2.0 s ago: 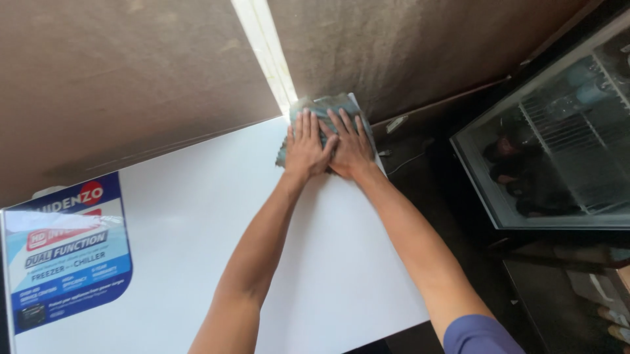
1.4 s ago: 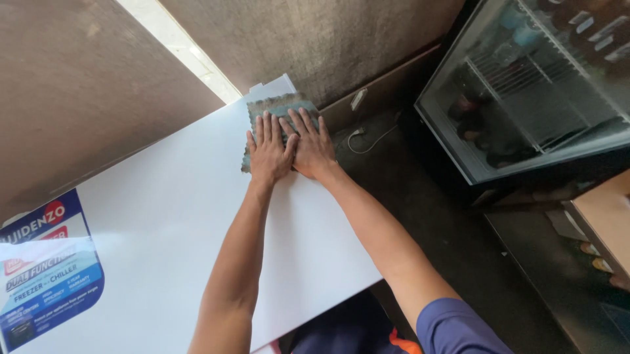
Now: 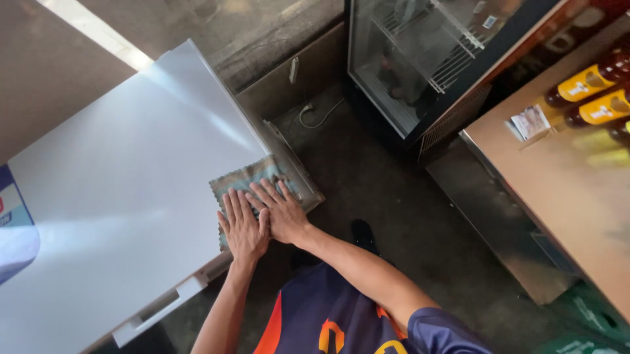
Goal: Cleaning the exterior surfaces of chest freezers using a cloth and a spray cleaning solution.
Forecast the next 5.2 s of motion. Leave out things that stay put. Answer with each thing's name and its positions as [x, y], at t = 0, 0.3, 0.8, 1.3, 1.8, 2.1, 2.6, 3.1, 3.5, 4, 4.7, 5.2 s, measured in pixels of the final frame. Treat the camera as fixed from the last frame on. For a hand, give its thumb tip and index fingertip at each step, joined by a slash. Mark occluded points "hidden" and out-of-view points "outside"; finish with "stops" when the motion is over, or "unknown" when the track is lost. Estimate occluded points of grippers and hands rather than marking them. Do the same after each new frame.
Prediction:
teal and brown striped cloth: [252, 195] [260, 195] [246, 198] [173, 246] [93, 310] [46, 341] [9, 345] outside outside outside [9, 184] [17, 197]
left hand: [266, 209]/[240, 191] [281, 211]/[251, 198] [264, 220]/[232, 210] [189, 260]/[156, 262] [110, 316]/[78, 327] [65, 341]/outside outside outside outside outside outside [11, 207]/[0, 190]
right hand: [261, 217]/[249, 191] [276, 218]/[261, 196] [261, 230]/[239, 209] [193, 270]/[163, 259] [115, 326]/[84, 322] outside/[41, 353] outside outside outside outside [5, 197]/outside [19, 215]/[10, 192]

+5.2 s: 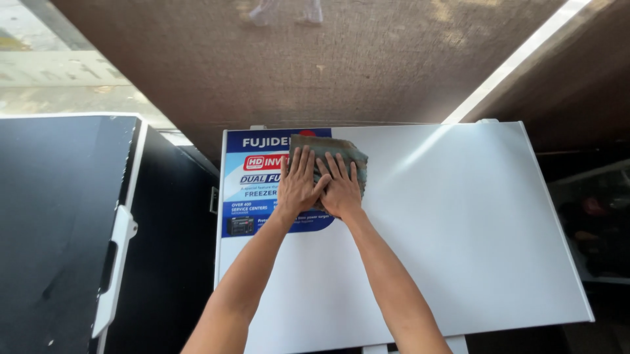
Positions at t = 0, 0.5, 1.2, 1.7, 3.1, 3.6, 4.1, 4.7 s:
teal and brown striped cloth: [328, 167] [326, 227] [240, 326] [233, 323] [350, 289] [443, 342] [484, 332] outside
left hand: [329, 176]/[311, 151] [323, 242]/[305, 212] outside/[201, 333] [250, 335]/[211, 315] [369, 339]/[377, 292] outside outside outside
right hand: [315, 183]/[319, 158] [314, 246]/[316, 218] outside/[209, 336] outside/[251, 338] outside outside outside outside

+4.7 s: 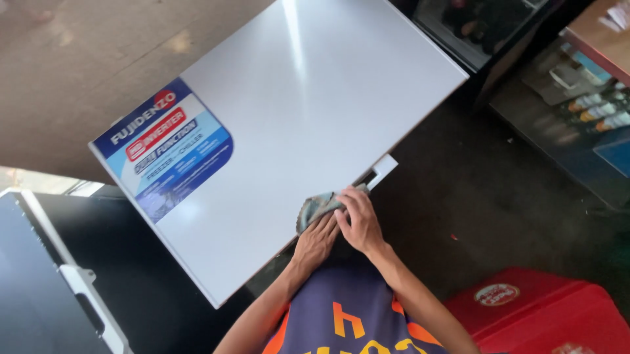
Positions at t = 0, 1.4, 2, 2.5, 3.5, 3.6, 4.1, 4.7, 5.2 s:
teal and brown striped cloth: [322, 206] [284, 88] [344, 13] outside [195, 169] [197, 188] [250, 230] [348, 177] [347, 191]
left hand: [334, 235]/[342, 215] [311, 127]/[275, 96] [360, 49]/[334, 16] [339, 32]/[313, 11] [230, 195]/[195, 193] [237, 217]/[200, 214] [289, 258]/[250, 245] [347, 228]/[350, 196] [342, 240]/[353, 210]
right hand: [338, 209]/[341, 197] [278, 100]/[277, 81] [337, 13]/outside [312, 10]/outside [194, 190]/[181, 168] [199, 213]/[183, 190] [253, 248]/[239, 230] [350, 198]/[355, 172] [350, 213]/[358, 187]

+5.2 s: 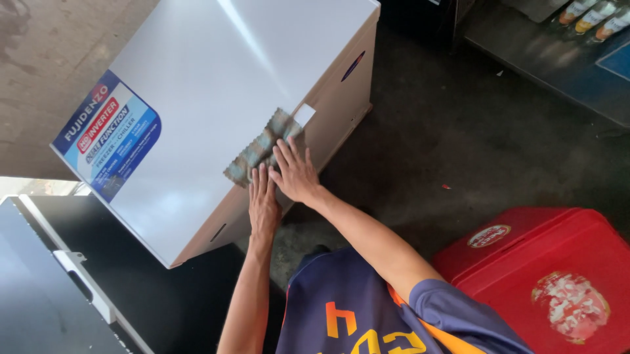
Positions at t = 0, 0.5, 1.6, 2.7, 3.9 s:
teal and brown striped cloth: [263, 150] [247, 176] [237, 225] [246, 220] [233, 236]
left hand: [267, 198]/[270, 167] [241, 252]/[223, 234] [227, 319]/[221, 308] outside [223, 304]/[220, 295]
right hand: [270, 171]/[278, 146] [261, 183]/[259, 168] [249, 217]/[247, 216] [248, 214]/[246, 208] [237, 226]/[234, 221]

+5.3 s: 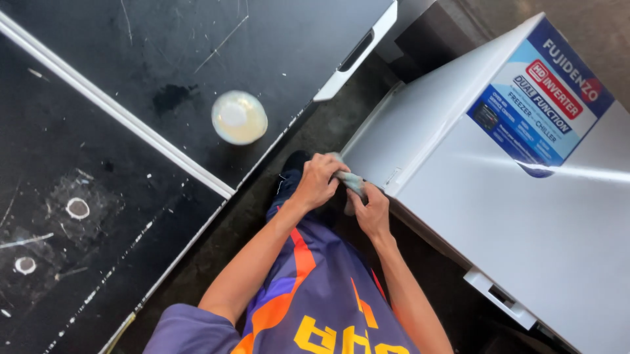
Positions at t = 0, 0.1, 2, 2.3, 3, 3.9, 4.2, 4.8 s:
teal and brown striped cloth: [348, 179] [350, 166] [425, 83] [448, 103] [417, 106] [381, 130] [404, 105] [418, 78]
left hand: [336, 181]/[349, 170] [337, 170]/[344, 159] [446, 124]/[460, 94] [436, 121]/[449, 101] [416, 106]/[418, 102] [389, 125]/[384, 126] [410, 101]/[407, 103] [420, 89]/[421, 81]

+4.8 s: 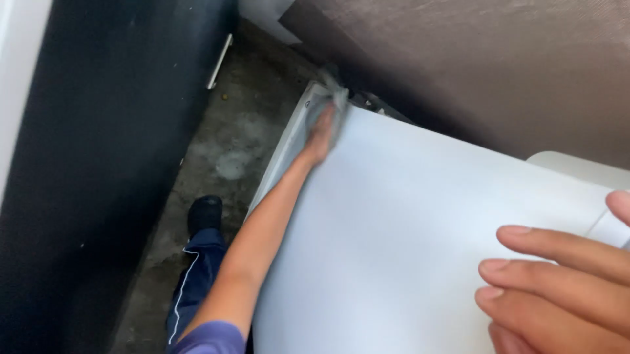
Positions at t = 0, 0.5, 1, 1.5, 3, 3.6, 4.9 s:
teal and brown striped cloth: [332, 106] [365, 204] [296, 291] hidden outside outside outside
left hand: [339, 132]/[339, 110] [376, 232]/[373, 188] [301, 308]/[306, 286] outside outside outside outside
right hand: [484, 317]/[482, 301] [422, 282]/[427, 231] outside/[246, 344] outside outside outside outside

